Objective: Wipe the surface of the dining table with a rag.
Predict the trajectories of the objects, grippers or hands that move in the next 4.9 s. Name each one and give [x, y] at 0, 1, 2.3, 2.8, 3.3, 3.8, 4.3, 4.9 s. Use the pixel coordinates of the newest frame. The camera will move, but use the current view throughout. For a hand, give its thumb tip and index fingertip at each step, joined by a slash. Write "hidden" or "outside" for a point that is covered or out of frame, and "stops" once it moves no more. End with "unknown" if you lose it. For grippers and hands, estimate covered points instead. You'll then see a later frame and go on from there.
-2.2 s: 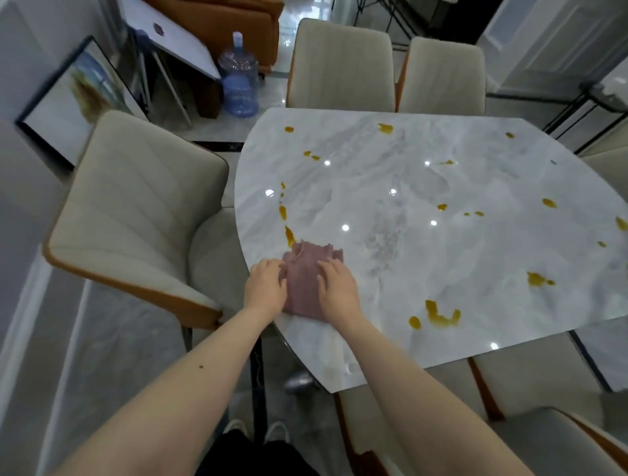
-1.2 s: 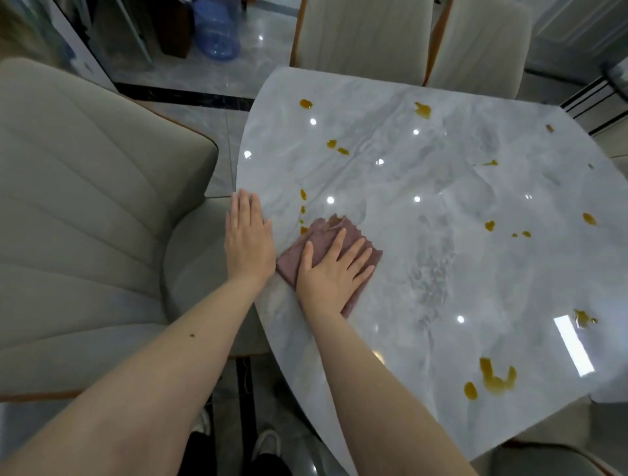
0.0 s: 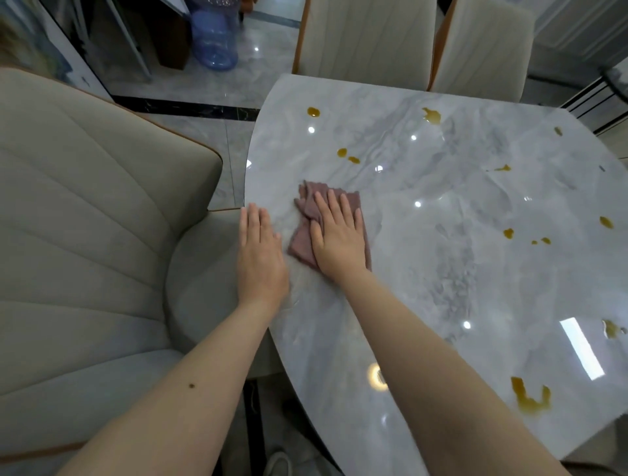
mauve cleaning rag: [331, 226] [315, 264] [328, 293] [286, 186] [321, 295] [372, 394] [449, 450] [530, 420]
left hand: [272, 229]/[255, 204] [269, 226]/[250, 200] [249, 233]/[246, 213] [248, 203]/[248, 191] [252, 237]/[248, 218] [284, 319]/[287, 269] [422, 376]/[441, 344] [490, 366]/[499, 326]
right hand: [316, 221]/[320, 192] [297, 265]/[286, 233] [302, 288]/[306, 250] [261, 179]/[276, 153] [300, 286]/[311, 252] [355, 388]/[360, 356] [425, 430]/[453, 403] [503, 391]/[557, 399]

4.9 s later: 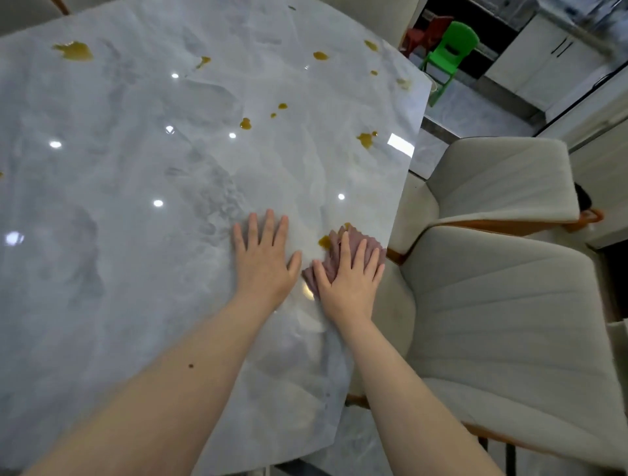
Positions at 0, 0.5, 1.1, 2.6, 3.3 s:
mauve cleaning rag: [345, 263] [332, 219] [336, 207] [278, 232] [309, 282]
left hand: [296, 252]/[281, 215] [291, 243]/[281, 217] [287, 241]/[277, 215] [245, 239]/[234, 213] [248, 272]/[230, 234]
right hand: [318, 261]/[350, 231] [309, 222]/[315, 193] [319, 205]/[322, 182] [257, 240]/[248, 211] [285, 296]/[275, 264]

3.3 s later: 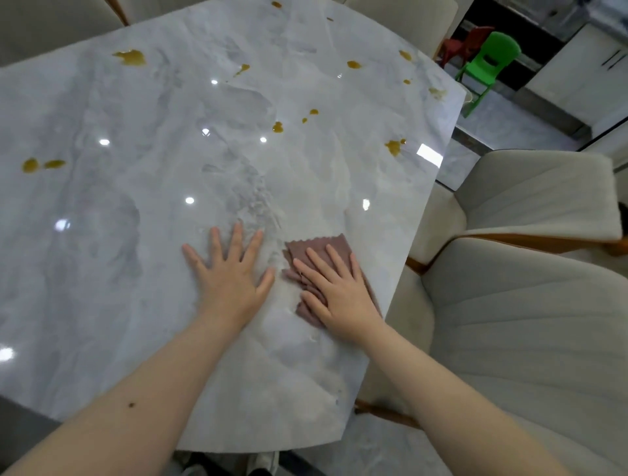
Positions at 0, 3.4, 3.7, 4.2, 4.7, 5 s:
mauve cleaning rag: [327, 279] [562, 159] [517, 151] [455, 128] [400, 135] [391, 151]
left hand: [269, 264]/[256, 228] [554, 173]/[533, 158] [507, 160]/[486, 147] [440, 150]/[421, 138] [385, 176]/[365, 168] [386, 176]/[366, 167]
right hand: [303, 291]/[296, 259] [571, 132]/[555, 130] [516, 126]/[513, 125] [455, 110]/[442, 102] [395, 138]/[384, 122] [390, 162]/[373, 148]

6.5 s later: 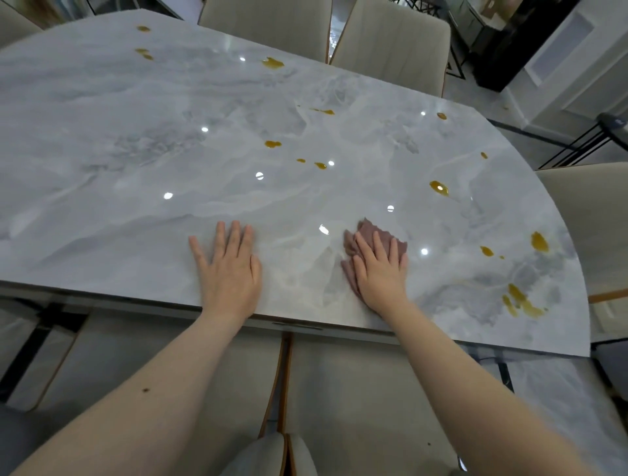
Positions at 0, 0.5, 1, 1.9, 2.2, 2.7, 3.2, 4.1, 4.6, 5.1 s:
mauve cleaning rag: [374, 258] [364, 280] [286, 242] [533, 384] outside outside [550, 317] [458, 269] [464, 276] [514, 259]
left hand: [251, 254]/[243, 223] [247, 251]/[236, 224] [244, 250]/[233, 222] [450, 322]/[442, 285] [608, 368]/[590, 325] [592, 347]/[567, 311] [465, 297]/[436, 283] [468, 292]/[430, 281] [485, 291]/[441, 279] [466, 290]/[433, 279]
right hand: [357, 254]/[359, 230] [351, 282]/[343, 258] [267, 245]/[265, 220] [549, 361]/[529, 337] outside outside [541, 318]/[523, 296] [455, 287]/[435, 274] [460, 295]/[438, 281] [503, 270]/[488, 250]

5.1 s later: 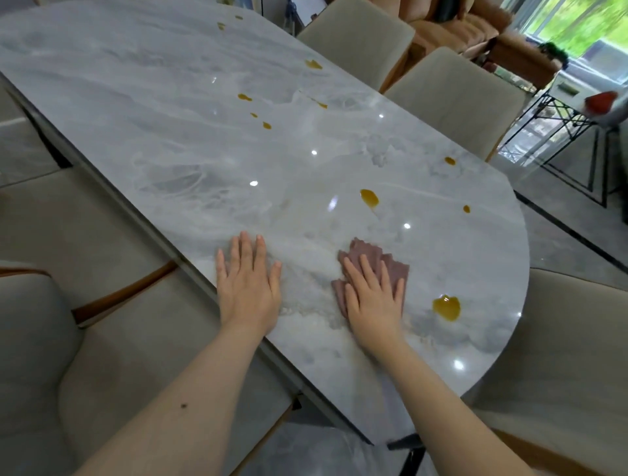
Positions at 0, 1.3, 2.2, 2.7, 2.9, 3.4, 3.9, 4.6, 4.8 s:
mauve cleaning rag: [371, 279] [457, 298] [426, 246] [430, 237] [410, 237] [376, 192] [371, 184] [373, 230] [413, 224]
left hand: [275, 260]/[255, 232] [371, 245]/[364, 221] [369, 244]/[363, 220] [359, 243]/[348, 215] [340, 210]/[330, 185] [336, 205]/[325, 182] [332, 203]/[323, 183] [327, 201]/[320, 180] [327, 201]/[319, 178]
right hand: [348, 281]/[347, 254] [440, 305]/[434, 277] [405, 246]/[406, 225] [400, 232]/[408, 213] [384, 245]/[387, 217] [353, 200]/[353, 177] [354, 190]/[350, 168] [356, 247]/[346, 220] [400, 238]/[393, 213]

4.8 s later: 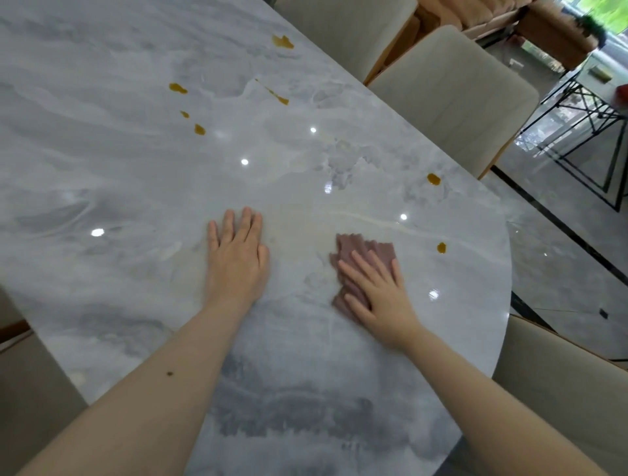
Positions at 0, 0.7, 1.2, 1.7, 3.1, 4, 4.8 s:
mauve cleaning rag: [365, 277] [334, 303] [333, 312] [347, 320] [403, 320] [408, 320] [435, 248]
left hand: [258, 242]/[253, 210] [272, 245]/[268, 226] [319, 336]/[308, 317] [345, 309]/[344, 309] [352, 296]/[354, 296] [359, 273]/[362, 252] [395, 216]/[387, 188]
right hand: [347, 292]/[343, 259] [325, 304]/[325, 267] [341, 341]/[344, 330] [332, 360]/[351, 337] [421, 366]/[416, 366] [404, 290]/[442, 300] [428, 230]/[446, 213]

